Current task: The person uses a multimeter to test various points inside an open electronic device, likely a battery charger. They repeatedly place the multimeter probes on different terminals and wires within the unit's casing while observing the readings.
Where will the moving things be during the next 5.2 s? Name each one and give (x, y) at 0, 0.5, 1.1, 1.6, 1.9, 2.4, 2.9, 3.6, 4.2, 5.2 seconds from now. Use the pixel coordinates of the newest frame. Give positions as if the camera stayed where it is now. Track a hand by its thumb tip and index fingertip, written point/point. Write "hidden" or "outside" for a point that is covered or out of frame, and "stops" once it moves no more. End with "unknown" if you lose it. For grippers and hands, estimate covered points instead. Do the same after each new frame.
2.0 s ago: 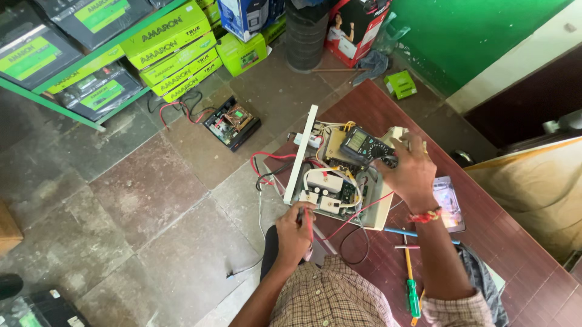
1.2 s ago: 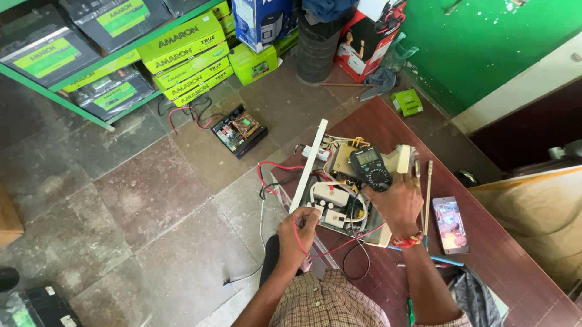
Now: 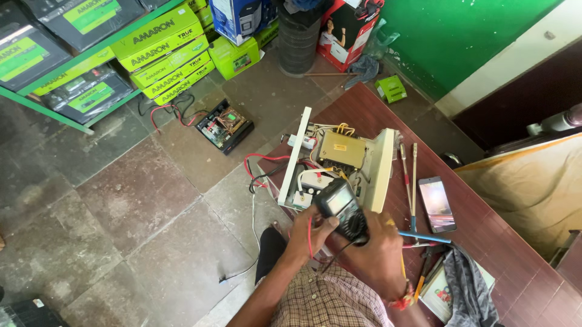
black digital multimeter: (344, 211) (298, 212) (302, 218) (317, 204) (318, 204) (324, 201) (327, 212) (331, 217) (331, 224) (302, 224)
black test probe: (382, 202) (386, 236) (349, 259) (354, 248) (352, 245) (354, 242) (359, 250) hidden hidden (349, 274)
left hand: (337, 217)/(336, 206) (270, 195)/(299, 188) (269, 200)/(302, 191) (317, 211)/(309, 199) (322, 211)/(308, 198) (318, 189)/(315, 187) (324, 186)/(322, 202) (324, 184)/(335, 208) (327, 193)/(332, 216) (263, 208)/(308, 195)
right hand: (335, 237)/(361, 212) (380, 218)/(366, 211) (334, 242)/(332, 227) (331, 232)/(340, 223) (331, 232)/(337, 221) (333, 229)/(338, 213) (340, 237)/(334, 221) (347, 238)/(330, 225) (348, 241)/(335, 233) (336, 255)/(332, 237)

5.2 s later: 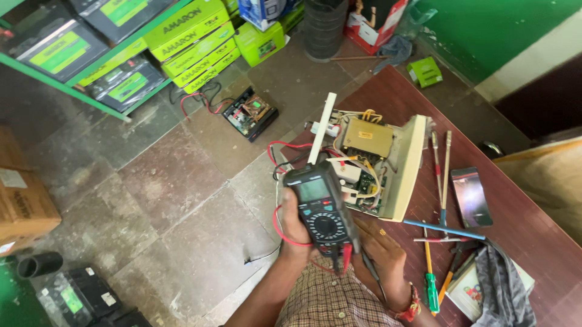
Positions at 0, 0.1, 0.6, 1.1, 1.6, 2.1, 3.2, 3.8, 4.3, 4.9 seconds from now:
black digital multimeter: (320, 209) (324, 206) (328, 207) (356, 204) (410, 220) (415, 223) (412, 219) stops
red test probe: hidden hidden hidden hidden (336, 225) (322, 224) (324, 215) (322, 208) (325, 206) (328, 185)
black test probe: (367, 263) (365, 265) (359, 267) (378, 237) (424, 252) (421, 242) (367, 243) (360, 227) (357, 227) (355, 228)
left hand: (282, 191)/(329, 180) (286, 189)/(337, 186) (297, 190)/(332, 186) (338, 197)/(343, 184) (337, 209)/(341, 190) (319, 212)/(316, 203) (327, 215)/(331, 207) (329, 210)/(329, 204) (331, 207)/(333, 199) (333, 184)/(332, 176)
right hand: (355, 243)/(352, 225) (354, 240)/(352, 229) (343, 250)/(347, 239) (346, 231)/(381, 198) (391, 239)/(430, 216) (397, 233)/(430, 224) (361, 236)/(364, 218) (354, 223)/(359, 212) stops

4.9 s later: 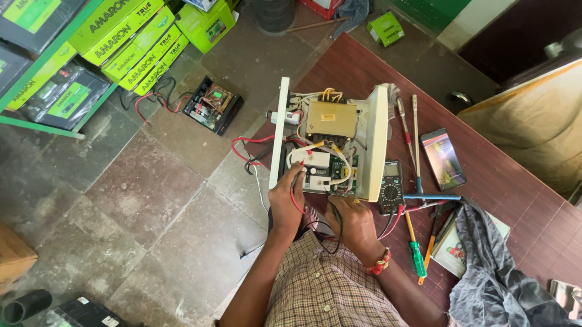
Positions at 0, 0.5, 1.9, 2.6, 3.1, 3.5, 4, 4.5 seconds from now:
red test probe: (297, 176) (298, 176) (291, 201) (291, 201) (274, 177) (274, 162) (270, 145) (275, 145)
black test probe: (335, 213) (333, 212) (330, 190) (314, 203) (342, 202) (360, 188) (389, 156) (339, 155)
left hand: (302, 174)/(300, 167) (301, 174)/(301, 168) (295, 199)/(294, 194) (294, 199)/(294, 191) (279, 183)/(277, 170) (277, 168)/(271, 156) (276, 150)/(268, 137) (280, 150)/(274, 137)
right hand: (329, 209)/(332, 198) (329, 208)/(331, 197) (324, 186)/(327, 177) (308, 203)/(310, 194) (333, 203)/(333, 187) (356, 193)/(359, 185) (394, 159)/(391, 144) (337, 157)/(336, 147)

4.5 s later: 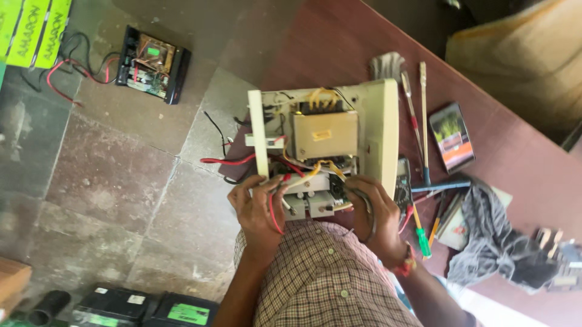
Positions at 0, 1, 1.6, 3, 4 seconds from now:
red test probe: (278, 185) (282, 182) (286, 180) (292, 180) (291, 180)
black test probe: (356, 192) (337, 184) (332, 178) (334, 176) (325, 177)
left hand: (284, 186)/(276, 178) (290, 184)/(279, 182) (291, 184)/(283, 181) (296, 187)/(289, 184) (300, 188)/(291, 181)
right hand: (353, 193)/(351, 182) (335, 183)/(335, 177) (334, 180)/(335, 174) (330, 183)/(333, 172) (319, 179)/(325, 170)

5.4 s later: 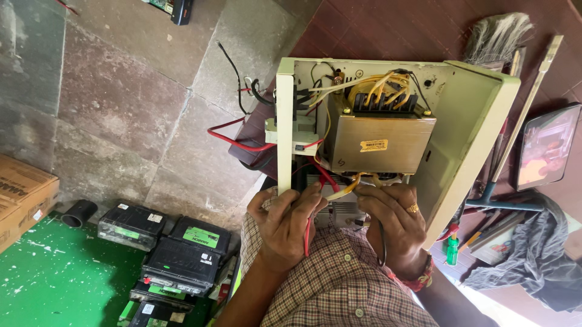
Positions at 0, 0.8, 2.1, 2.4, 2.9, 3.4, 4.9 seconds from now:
red test probe: (316, 193) (317, 198) (313, 207) (314, 201) (317, 196) stops
black test probe: (366, 202) (371, 216) stops
left hand: (325, 200)/(316, 197) (317, 202)/(315, 197) (323, 201)/(315, 202) (324, 203)/(311, 201) (323, 202)/(311, 207) stops

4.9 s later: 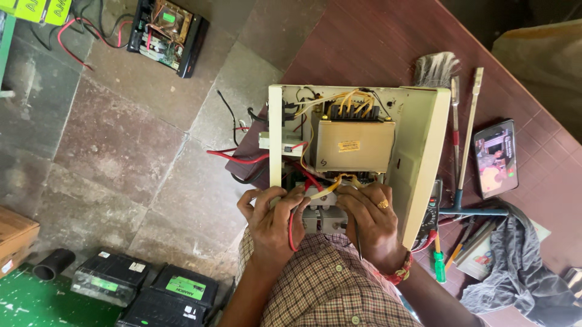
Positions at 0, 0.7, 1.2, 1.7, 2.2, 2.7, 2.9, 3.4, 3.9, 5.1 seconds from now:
red test probe: (302, 193) (300, 195) (297, 198) (293, 201) (293, 199) (291, 200) (291, 201) (295, 211) (288, 217) (303, 215)
black test probe: (347, 205) (348, 208) (526, 241) (502, 191) (499, 185) (498, 185) (497, 186) (525, 226) (459, 249) (341, 220)
left hand: (306, 197)/(297, 201) (305, 198)/(297, 200) (300, 199)/(294, 193) (300, 198)/(294, 192) (300, 196)/(293, 192) (298, 196)/(291, 191) (299, 196)/(291, 192) (305, 202)/(295, 196) (286, 224)/(279, 225) (306, 220)/(303, 221)
right hand: (343, 201)/(342, 197) (345, 205)/(342, 203) (550, 222)/(551, 214) (513, 202)/(528, 185) (509, 196)/(520, 179) (509, 198)/(519, 183) (509, 195)/(516, 181) (557, 219)/(563, 198) (505, 281)/(461, 239) (347, 236)/(339, 220)

